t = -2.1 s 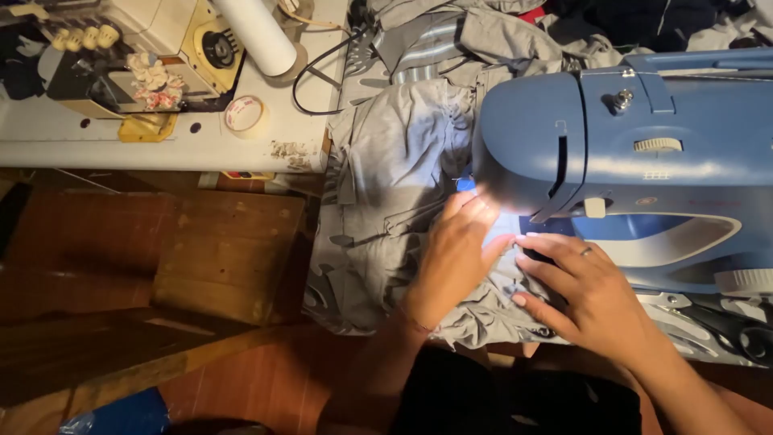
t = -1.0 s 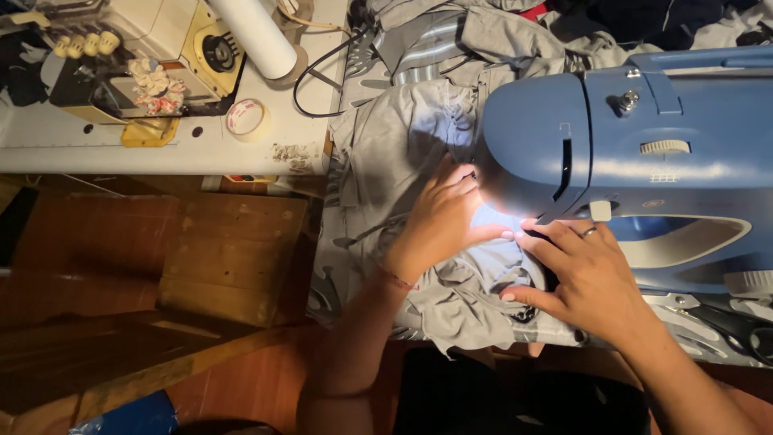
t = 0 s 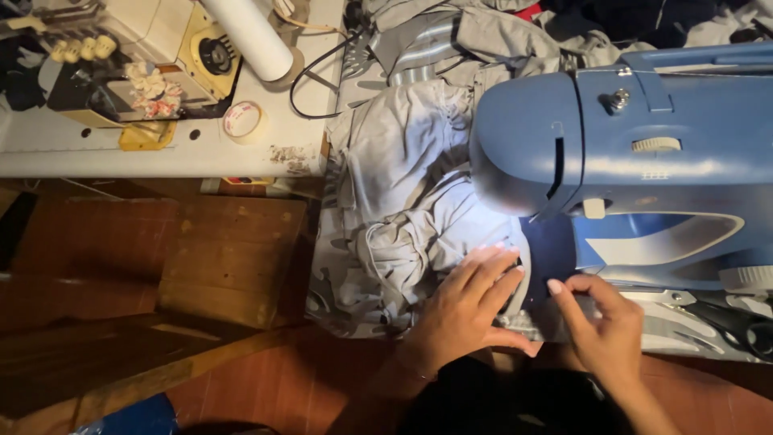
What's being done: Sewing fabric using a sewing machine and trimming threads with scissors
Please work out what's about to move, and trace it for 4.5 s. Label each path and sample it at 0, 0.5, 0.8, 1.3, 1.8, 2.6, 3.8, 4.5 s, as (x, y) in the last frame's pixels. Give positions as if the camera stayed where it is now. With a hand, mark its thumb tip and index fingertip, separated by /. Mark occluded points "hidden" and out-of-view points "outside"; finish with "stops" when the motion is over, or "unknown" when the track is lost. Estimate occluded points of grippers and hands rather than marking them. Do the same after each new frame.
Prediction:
gray garment with navy collar: (429, 211) (425, 223) (418, 224) (417, 224) (417, 218) (418, 214) (425, 219) (426, 227)
left hand: (543, 355)/(518, 272) (517, 235)/(519, 239) (517, 235)/(515, 243) (513, 238)/(511, 247) (492, 263)/(485, 256) (504, 247)/(490, 188) (512, 306)/(506, 316) (518, 239)/(520, 246)
right hand: (556, 287)/(562, 294) (595, 267)/(608, 269) (540, 239)/(537, 236) (535, 244)/(530, 237) (531, 272)/(517, 246) (495, 283)/(510, 238) (545, 295)/(544, 271) (612, 277)/(618, 270)

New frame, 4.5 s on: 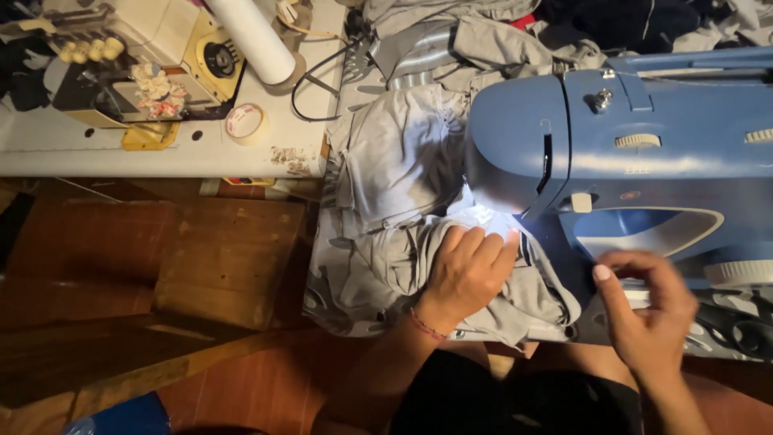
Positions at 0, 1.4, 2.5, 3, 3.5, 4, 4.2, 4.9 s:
gray garment with navy collar: (423, 220) (412, 213) (407, 208) (407, 205) (409, 203) (418, 208) stops
left hand: (511, 230)/(512, 238) (503, 229)/(507, 246) (513, 238)/(488, 216) (505, 228)/(477, 216) (461, 195)/(455, 215) (493, 264)/(495, 271) (529, 306)/(500, 299) (513, 275)/(507, 275)
right hand: (601, 269)/(607, 262) (526, 235)/(528, 238) (504, 275)/(512, 247) (495, 283)/(511, 246) (480, 283)/(504, 227) (567, 255)/(567, 271) (536, 279)/(539, 287) (513, 279)/(517, 280)

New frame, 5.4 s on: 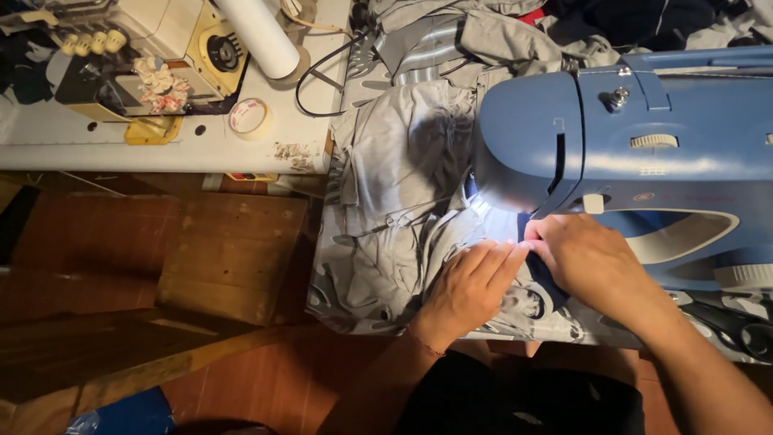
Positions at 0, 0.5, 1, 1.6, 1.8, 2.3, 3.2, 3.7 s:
left hand: (499, 262)/(526, 246) (496, 268)/(524, 249) (512, 268)/(528, 245) (502, 269)/(528, 246) (505, 270)/(526, 248) (509, 283)/(506, 269) (518, 242)/(523, 245) (501, 248)/(517, 245)
right hand: (528, 244)/(547, 261) (553, 242)/(543, 238) (537, 274)/(542, 248) (562, 244)/(553, 236) (550, 241)/(547, 239) (536, 289)/(534, 243) (539, 270)/(537, 263) (535, 266)/(534, 260)

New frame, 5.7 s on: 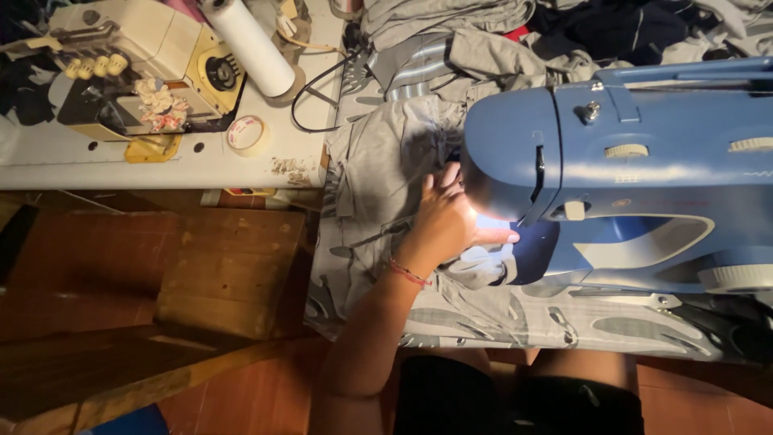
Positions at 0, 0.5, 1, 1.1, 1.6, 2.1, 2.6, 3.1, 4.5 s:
gray garment with navy collar: (405, 211) (413, 215) (430, 214) (429, 213) (421, 227) (422, 227) (419, 229) (416, 230) (424, 220)
black-handled scissors: (700, 314) (700, 314) (700, 314) (700, 314) (700, 314) (706, 317) (637, 389) (628, 378) (655, 313)
left hand: (509, 244)/(483, 192) (516, 257)/(511, 238) (552, 336)/(556, 322) (593, 363)/(597, 338) (574, 374)/(557, 355) (520, 337)/(533, 307) (530, 352)/(559, 317) (535, 355)/(568, 322) (552, 325)/(556, 279)

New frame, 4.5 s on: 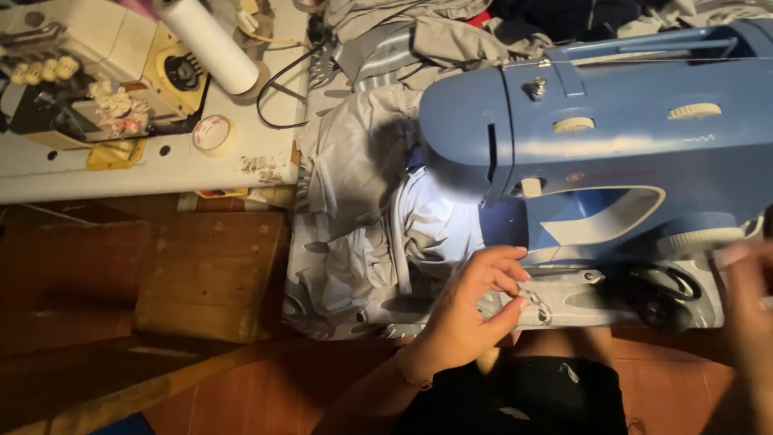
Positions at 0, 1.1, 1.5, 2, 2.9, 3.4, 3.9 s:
gray garment with navy collar: (393, 205) (382, 208) (384, 207) (375, 204) stops
left hand: (522, 301)/(523, 256) (472, 267)/(474, 261) (469, 262)/(469, 264) (466, 228)/(451, 233) (457, 225)/(455, 208) (460, 223)/(458, 213) (455, 232)/(461, 214)
right hand: (690, 270)/(687, 272) (492, 282)/(484, 268) (486, 268)/(482, 259) (473, 216)/(497, 225) (474, 227)/(484, 223) (481, 219)/(488, 229) (473, 232)/(482, 236)

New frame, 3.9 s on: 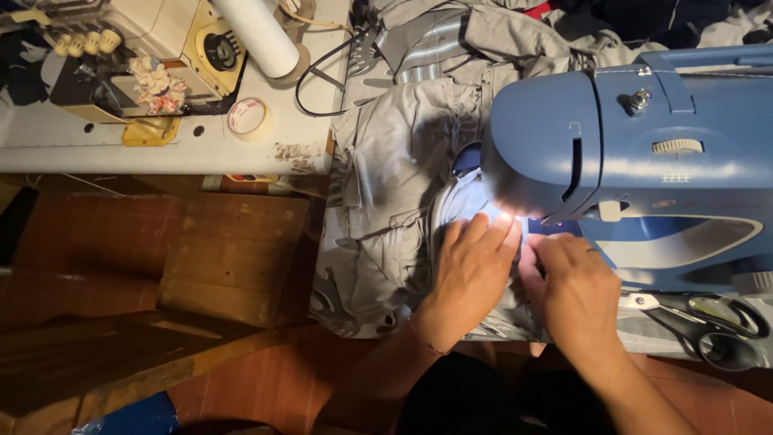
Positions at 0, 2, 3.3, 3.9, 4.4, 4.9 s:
gray garment with navy collar: (420, 208) (432, 212) (432, 221) (427, 222) stops
left hand: (510, 248)/(519, 229) (521, 294)/(500, 256) (541, 267)/(543, 268) (533, 258)/(533, 268) (517, 271)/(532, 269) (533, 267)/(504, 240)
right hand: (528, 248)/(538, 253) (700, 327)/(689, 316) (550, 285)/(554, 238) (558, 283)/(560, 282) (545, 279)/(544, 272) (527, 307)/(531, 275)

